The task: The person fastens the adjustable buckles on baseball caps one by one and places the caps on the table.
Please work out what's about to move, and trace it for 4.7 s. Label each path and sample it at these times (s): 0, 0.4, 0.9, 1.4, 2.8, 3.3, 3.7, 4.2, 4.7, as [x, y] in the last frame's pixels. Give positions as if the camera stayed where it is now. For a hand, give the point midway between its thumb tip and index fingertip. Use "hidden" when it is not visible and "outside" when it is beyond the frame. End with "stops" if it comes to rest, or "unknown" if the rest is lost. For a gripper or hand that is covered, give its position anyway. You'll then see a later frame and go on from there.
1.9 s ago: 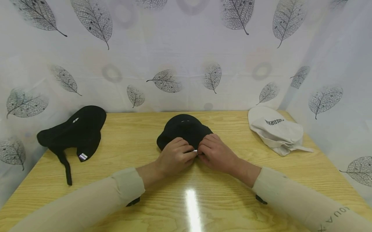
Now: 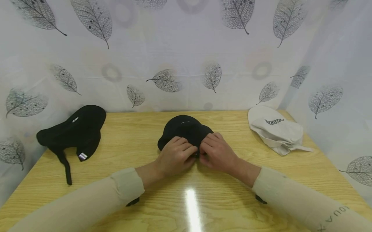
left hand: [195, 153] [192, 151] [193, 151] [194, 153] [193, 156] [188, 155] stops
right hand: [202, 153] [204, 151] [196, 154] [195, 157] [196, 157] [199, 158] [200, 156] [200, 151] [196, 153]

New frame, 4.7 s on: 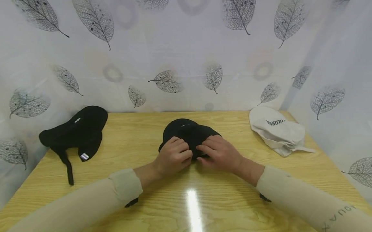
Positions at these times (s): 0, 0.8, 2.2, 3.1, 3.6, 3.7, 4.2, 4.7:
black baseball cap with small logo: [190, 137] [191, 139] [216, 138] [236, 135] [247, 133] stops
left hand: [189, 154] [189, 158] [119, 141] [91, 139] [77, 137] [74, 137] [79, 141] [94, 144]
right hand: [197, 154] [198, 164] [220, 147] [241, 139] [253, 137] [254, 137] [252, 140] [246, 143]

